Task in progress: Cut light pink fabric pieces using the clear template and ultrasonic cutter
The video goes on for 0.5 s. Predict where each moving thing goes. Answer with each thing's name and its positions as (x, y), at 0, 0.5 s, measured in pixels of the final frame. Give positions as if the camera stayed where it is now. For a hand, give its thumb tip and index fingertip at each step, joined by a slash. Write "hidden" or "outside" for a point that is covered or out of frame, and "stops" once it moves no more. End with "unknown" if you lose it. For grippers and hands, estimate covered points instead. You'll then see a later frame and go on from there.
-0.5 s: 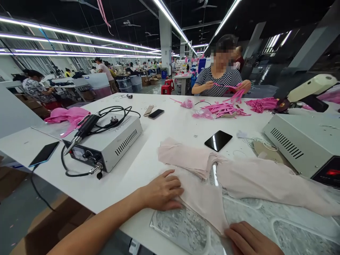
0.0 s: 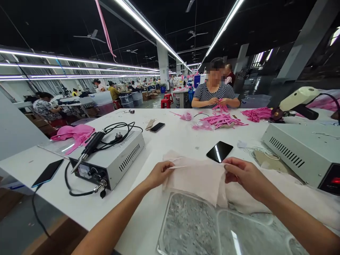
light pink fabric piece: (195, 178) (188, 166)
left hand: (176, 172)/(176, 169) (200, 174)/(202, 175)
right hand: (220, 162)/(218, 167) (252, 167)/(251, 164)

